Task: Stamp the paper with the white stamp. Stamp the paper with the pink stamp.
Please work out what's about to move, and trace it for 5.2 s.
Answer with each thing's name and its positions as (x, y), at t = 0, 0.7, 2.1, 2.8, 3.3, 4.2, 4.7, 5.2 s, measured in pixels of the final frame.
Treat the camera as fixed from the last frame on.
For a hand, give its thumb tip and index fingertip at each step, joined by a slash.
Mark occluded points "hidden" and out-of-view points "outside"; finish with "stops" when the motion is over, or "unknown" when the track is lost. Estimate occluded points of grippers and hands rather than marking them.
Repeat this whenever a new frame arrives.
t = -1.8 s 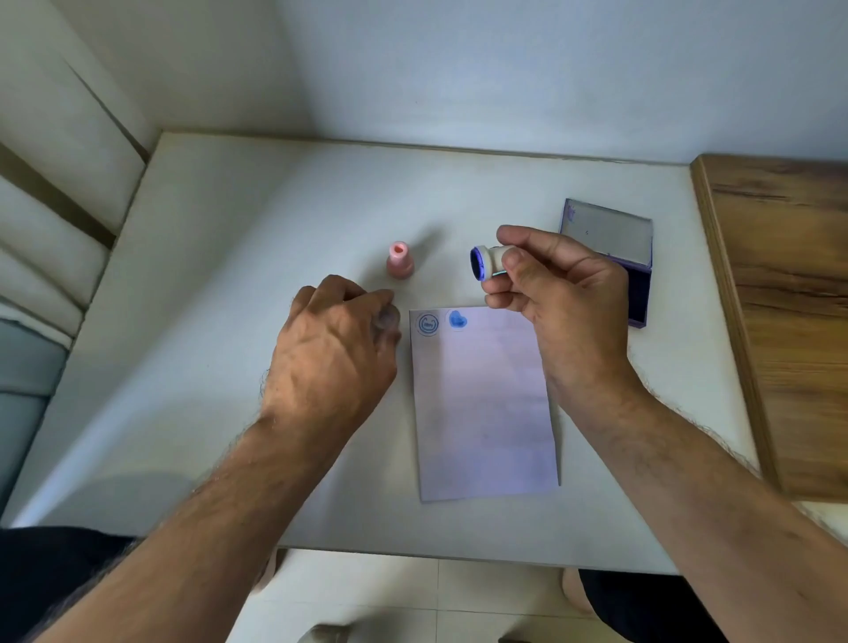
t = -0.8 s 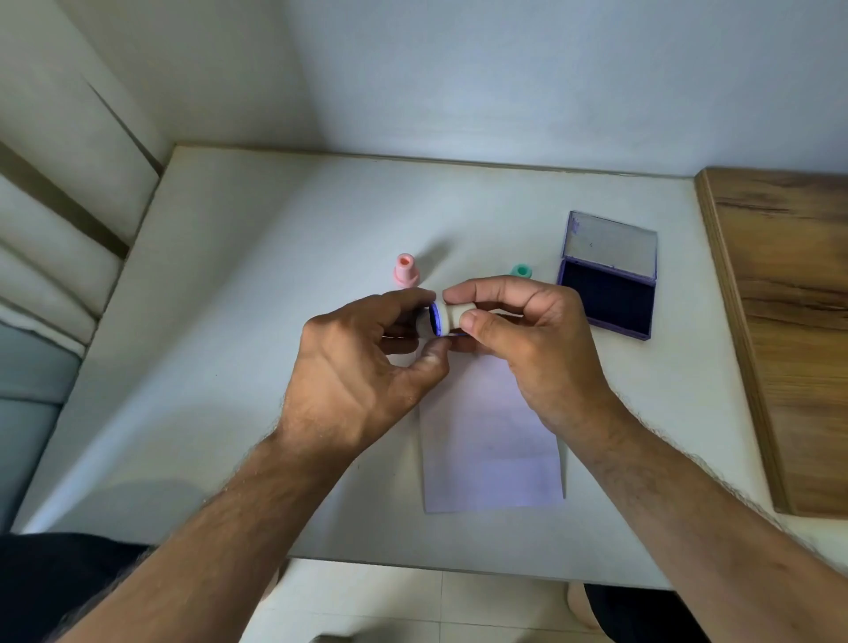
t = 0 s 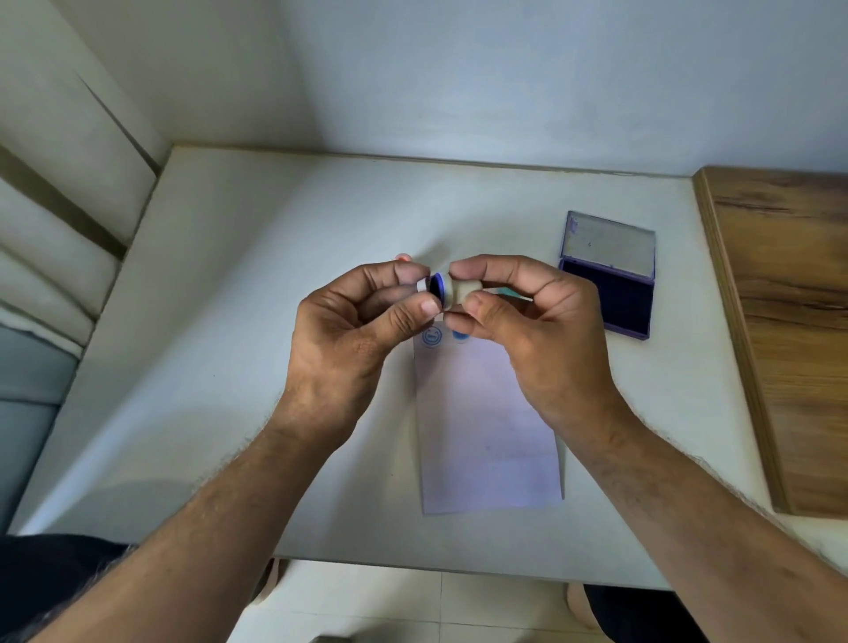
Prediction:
white stamp: (454, 292) (445, 304) (468, 267) stops
white stamp cap: (427, 288) (424, 300) (463, 278) hidden hidden (469, 277) stops
pink stamp: (403, 259) (403, 259) (403, 259) (415, 262) (478, 320) (465, 308) (459, 307) (475, 293)
pink stamp cap: (404, 282) (404, 282) (404, 282) (400, 264) (463, 319) (448, 305) (436, 303) (377, 304)
left hand: (426, 305)/(423, 280) (420, 313)/(418, 284) (361, 296)/(384, 246) (360, 295)/(382, 228) (465, 343)/(471, 289) (456, 332)/(453, 268) (444, 324)/(438, 280) (400, 305)/(379, 285)
right hand: (471, 297)/(455, 271) (456, 307)/(456, 273) (477, 259)/(468, 222) (412, 251)/(417, 239) (495, 315)/(483, 324) (480, 290)/(459, 319) (468, 314)/(457, 295) (483, 301)/(478, 281)

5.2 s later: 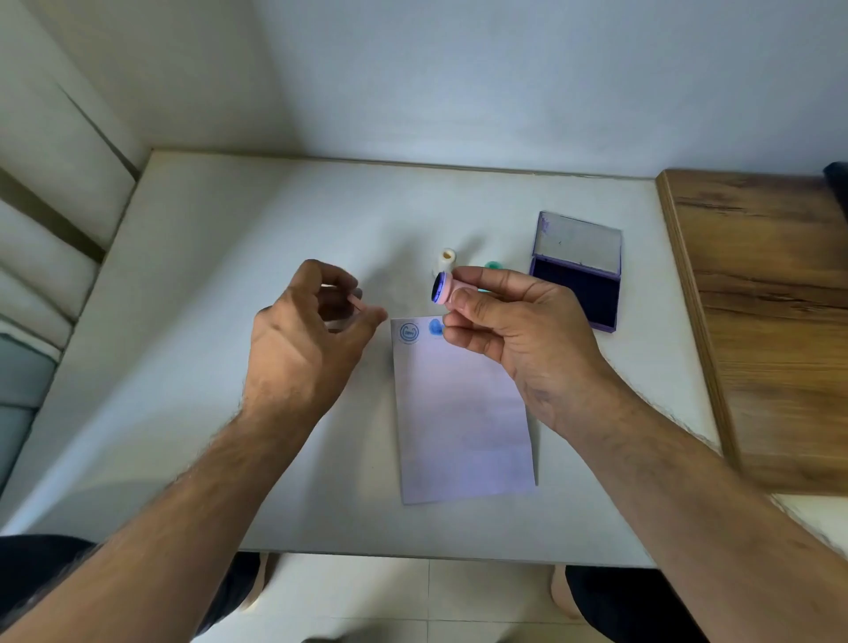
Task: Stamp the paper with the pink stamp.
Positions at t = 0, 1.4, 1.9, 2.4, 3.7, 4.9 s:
pink stamp: (448, 289) (439, 300) (469, 279) (594, 279) (586, 297) (478, 304)
pink stamp cap: (355, 301) (368, 318) hidden hidden hidden hidden
left hand: (377, 302)/(357, 283) (367, 325)/(362, 292) (391, 325)/(419, 286) (409, 343)/(428, 297) (403, 340)/(409, 290) (422, 358)/(407, 312)
right hand: (456, 296)/(451, 278) (441, 305)/(440, 287) (469, 283)/(469, 268) (602, 266)/(600, 256) (597, 284)/(597, 292) (478, 303)/(477, 283)

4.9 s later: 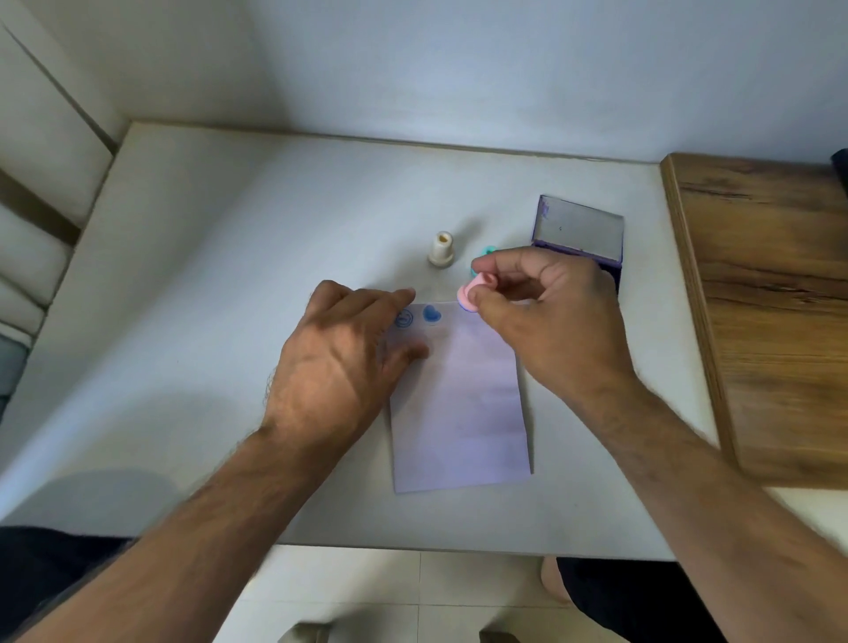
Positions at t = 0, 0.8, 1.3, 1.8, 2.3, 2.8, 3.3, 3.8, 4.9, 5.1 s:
pink stamp: (476, 290) (464, 313) (461, 315) (463, 314) (466, 312) (504, 236) (462, 262) (426, 284) stops
pink stamp cap: hidden hidden (361, 295) (361, 295) (361, 295) (361, 295) (361, 299) (394, 289) (405, 280) (402, 278)
left hand: (416, 346)/(401, 298) (416, 349)/(391, 298) (417, 348)/(394, 299) (411, 347)/(397, 294) (414, 348)/(401, 297) (351, 312)/(360, 288) (373, 308)/(372, 290) (401, 309)/(392, 236) (396, 292)/(401, 263) (392, 298)/(400, 264)
right hand: (475, 289)/(475, 268) (461, 303)/(459, 283) (456, 306)/(460, 286) (460, 305)/(460, 281) (460, 307)/(467, 280) (521, 226)/(512, 226) (476, 268)/(471, 248) (442, 287)/(435, 261) (432, 291)/(432, 262) (433, 275)/(424, 273)

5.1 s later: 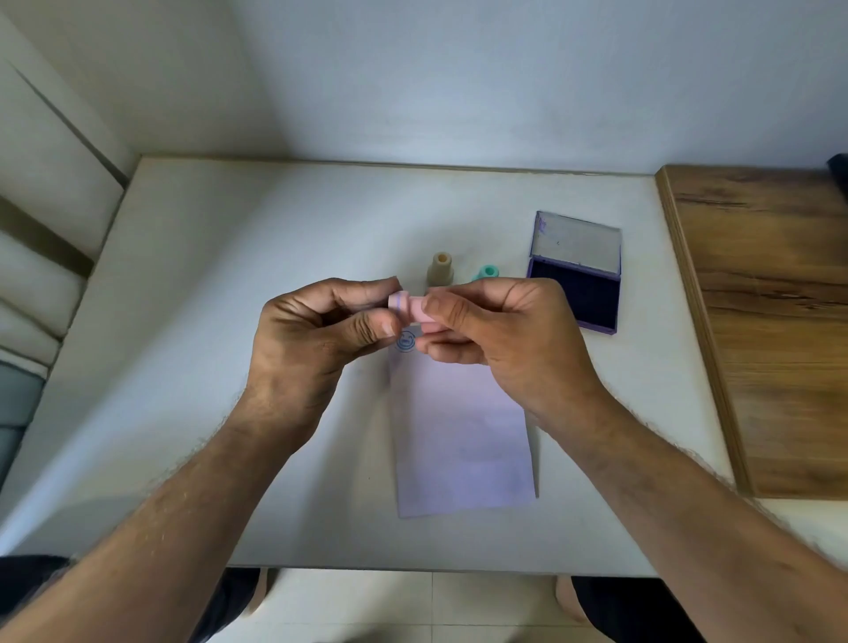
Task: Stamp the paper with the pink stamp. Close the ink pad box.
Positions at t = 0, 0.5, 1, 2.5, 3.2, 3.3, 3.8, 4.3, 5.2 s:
pink stamp: (417, 309) (419, 297) (405, 283) hidden hidden hidden hidden hidden (406, 278)
purple ink pad box: (575, 269) (575, 269) (575, 269) (575, 269) (568, 268) (568, 269) (567, 270) (579, 271) (579, 300)
left hand: (391, 322)/(398, 289) (376, 301)/(372, 256) (347, 303)/(352, 265) (473, 271)/(500, 237) (564, 238)/(554, 210) (560, 241)/(553, 210) (562, 245)/(559, 203) (570, 225)/(570, 229) (556, 319)/(563, 276)
right hand: (431, 298)/(422, 296) (426, 289)/(434, 271) (407, 270)/(404, 252) (571, 323)/(601, 267) (562, 324)/(603, 284) (563, 322)/(602, 282) (565, 322)/(603, 283) (568, 325)/(607, 281) (587, 330)/(599, 281)

